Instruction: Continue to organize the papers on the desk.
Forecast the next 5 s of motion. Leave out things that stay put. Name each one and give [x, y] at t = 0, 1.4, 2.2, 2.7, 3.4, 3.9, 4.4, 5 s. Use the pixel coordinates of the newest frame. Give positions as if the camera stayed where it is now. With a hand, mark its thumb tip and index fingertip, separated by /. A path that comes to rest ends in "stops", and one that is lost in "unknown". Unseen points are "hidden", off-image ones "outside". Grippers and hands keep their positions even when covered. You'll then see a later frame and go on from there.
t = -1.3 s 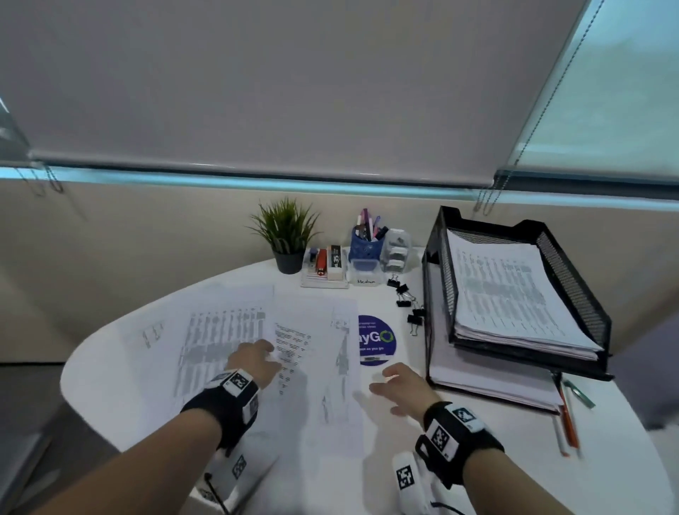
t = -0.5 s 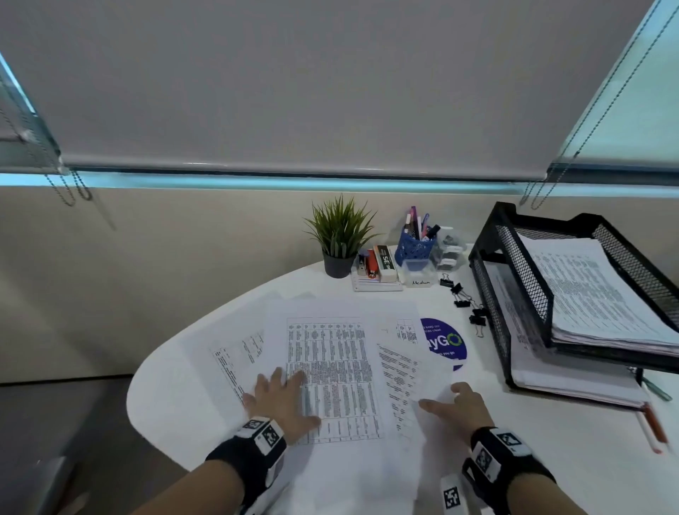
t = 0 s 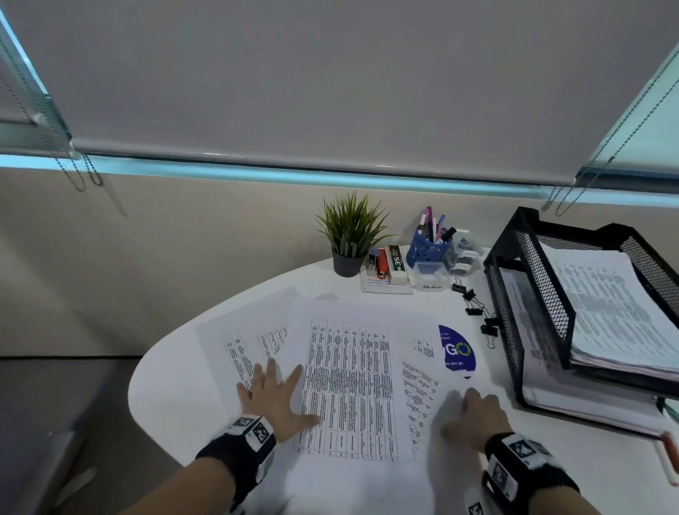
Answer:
stack of printed papers: [342, 384] [351, 394] [357, 389] [351, 380] [364, 387] [365, 386] [361, 386] [383, 355]
left hand: [319, 412]/[296, 361] [278, 376]/[271, 382] [302, 397]/[293, 390] [285, 383]/[278, 373] [300, 382]/[286, 361] [319, 389]/[286, 352] [305, 368]/[289, 363] [349, 350]/[342, 318]
right hand: [446, 421]/[461, 407] [429, 389]/[456, 379] [438, 387]/[431, 376] [431, 384]/[455, 369] [433, 386]/[436, 376] [404, 366]/[410, 359] [398, 393]/[397, 370] [417, 362]/[416, 341]

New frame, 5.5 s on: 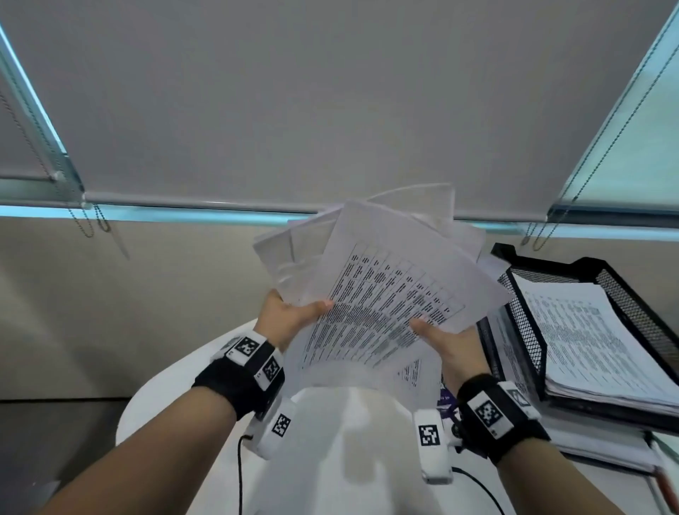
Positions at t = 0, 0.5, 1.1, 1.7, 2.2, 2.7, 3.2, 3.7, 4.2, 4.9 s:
stack of printed papers: [377, 303] [378, 318] [382, 322] [381, 329] [382, 324] [381, 333] [375, 330] [374, 327] [371, 325] [379, 329]
left hand: [336, 305]/[313, 286] [341, 322]/[325, 306] [353, 318]/[338, 295] [348, 321]/[333, 300] [354, 304]/[338, 294] [348, 327]/[337, 313] [348, 316]/[336, 301] [353, 312]/[339, 299] [350, 304]/[336, 297] [333, 240]/[328, 273]
right hand: [406, 311]/[434, 311] [416, 324]/[432, 321] [412, 320]/[424, 304] [405, 339]/[419, 318] [414, 318]/[427, 305] [405, 330]/[421, 315] [417, 293]/[424, 289] [446, 267]/[433, 280] [411, 299]/[419, 285] [411, 309]/[421, 298]

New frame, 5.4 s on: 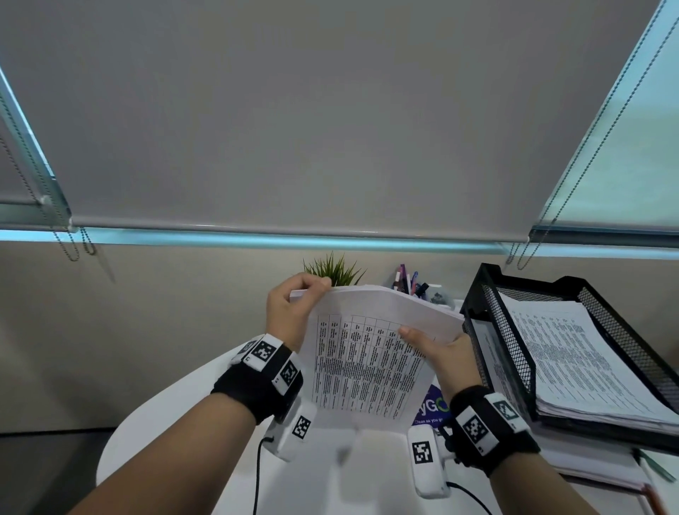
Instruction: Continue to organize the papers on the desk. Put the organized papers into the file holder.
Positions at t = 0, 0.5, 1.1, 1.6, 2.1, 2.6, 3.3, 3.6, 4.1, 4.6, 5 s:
stack of printed papers: [369, 356] [368, 351] [364, 354] [373, 407] [426, 437] [515, 431] [607, 465] [599, 458] [602, 461] [611, 462] [611, 462]
left hand: [332, 280]/[331, 290] [340, 312]/[329, 297] [333, 376]/[325, 367] [346, 417]/[334, 396] [354, 477]/[370, 435] [460, 456]/[455, 411] [543, 443]/[526, 419] [522, 443]/[519, 425] [536, 458]/[523, 437] [526, 470]/[543, 479] outside
right hand: [401, 332]/[410, 321] [402, 322]/[415, 308] [381, 379]/[397, 365] [403, 412]/[421, 406] [455, 460]/[462, 446] [574, 470]/[570, 451] [644, 482]/[623, 442] [635, 466]/[623, 444] [633, 474]/[656, 483] [674, 512]/[668, 510] outside

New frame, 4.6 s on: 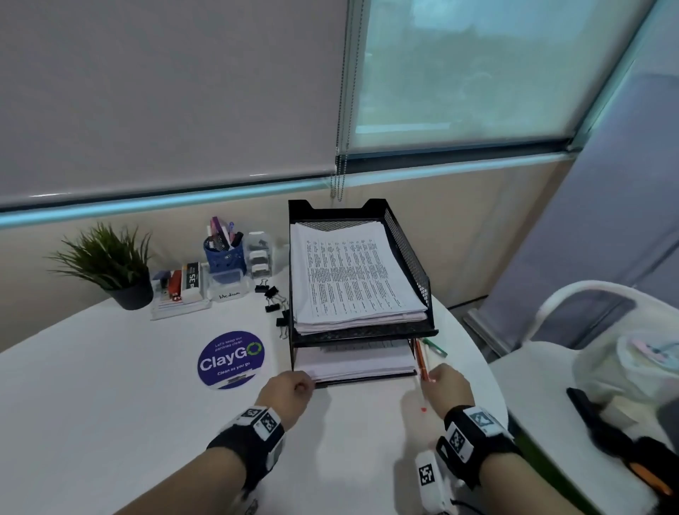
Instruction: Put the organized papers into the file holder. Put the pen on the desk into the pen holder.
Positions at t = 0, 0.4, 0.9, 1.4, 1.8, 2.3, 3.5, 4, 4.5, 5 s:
orange pen and white orange-tipped pen: [421, 362] [421, 362] [421, 362] [425, 365] [429, 369] [421, 380] [313, 394] [196, 355] [161, 286] [180, 242]
green pen and white pen: [434, 347] [434, 347] [426, 340] [436, 352] [443, 358] [450, 363] [375, 370] [241, 330] [236, 247] [235, 209]
left hand: [305, 387]/[315, 391] [374, 413]/[383, 413] [410, 389]/[415, 390] [429, 383]/[418, 386] [427, 391]/[418, 387] [416, 393]/[403, 396] [310, 417]/[310, 419] [194, 368]/[197, 379] [165, 289]/[168, 280] [183, 244]/[185, 240]
right hand: [428, 382]/[428, 382] [457, 393]/[460, 385] [451, 359]/[433, 341] [457, 368]/[455, 367] [452, 373]/[447, 352] [431, 363]/[445, 369] [394, 379]/[391, 380] [247, 342]/[255, 352] [219, 258]/[213, 258] [222, 213]/[223, 205]

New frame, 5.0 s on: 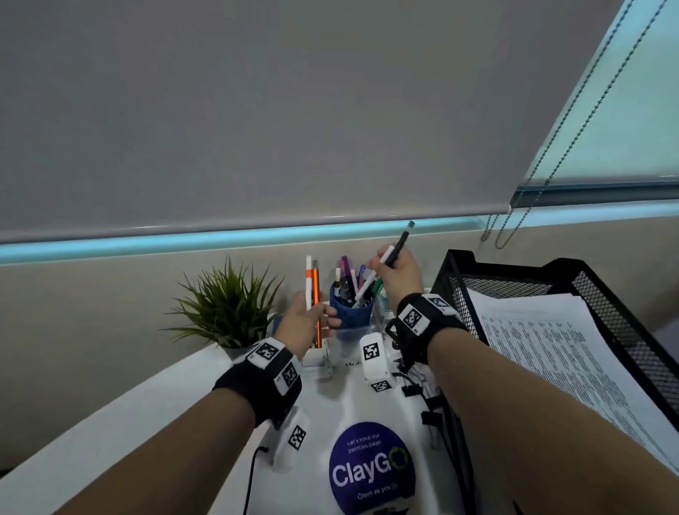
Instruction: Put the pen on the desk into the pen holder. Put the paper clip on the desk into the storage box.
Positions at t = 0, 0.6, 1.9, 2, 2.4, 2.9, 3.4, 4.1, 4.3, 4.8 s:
orange pen and white orange-tipped pen: [313, 295] [320, 249] [353, 291] stops
green pen and white pen: [388, 260] hidden [372, 292] stops
black binder clip: [432, 418] [432, 418] [432, 418] [432, 418] [411, 415] [383, 411] [347, 348] stops
black binder clip: [406, 364] [406, 364] [406, 364] [406, 364] [406, 364] [406, 364] [389, 357] [364, 345] [344, 344] [356, 349]
left hand: [321, 302]/[324, 296] [328, 254]/[334, 255] [343, 378]/[331, 354] [332, 408]/[318, 383] [318, 467]/[298, 410] [326, 458]/[299, 394] [326, 454]/[299, 394] [314, 452]/[299, 407] stops
right hand: [371, 264]/[377, 256] [367, 276]/[373, 264] [378, 438]/[386, 406] [387, 449]/[396, 412] [401, 445]/[422, 410] [382, 413]/[389, 400] [370, 341]/[376, 329] [359, 342]/[366, 330] [341, 342]/[345, 333] [386, 357]/[392, 351]

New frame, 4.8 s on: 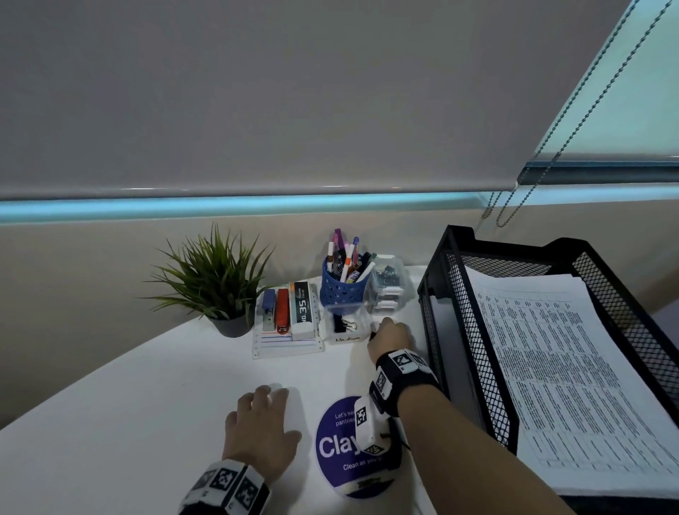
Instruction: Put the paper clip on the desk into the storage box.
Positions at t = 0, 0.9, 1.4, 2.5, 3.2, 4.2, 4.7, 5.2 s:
black binder clip: [373, 334] [342, 321] stops
black binder clip: [402, 380] [402, 380] [392, 382] [346, 324] [353, 325] stops
left hand: [300, 422]/[287, 381] [340, 398]/[339, 371] [387, 390]/[398, 372] [343, 323]/[350, 308] [313, 377]/[314, 357] [412, 393]/[424, 360] [414, 386]/[422, 364] [401, 383]/[410, 374]
right hand: [378, 334]/[385, 328] [397, 395]/[402, 369] [403, 403]/[413, 364] [402, 402]/[397, 376] [371, 333]/[361, 310] [432, 463]/[436, 416] [450, 441]/[447, 411] [443, 443]/[448, 405]

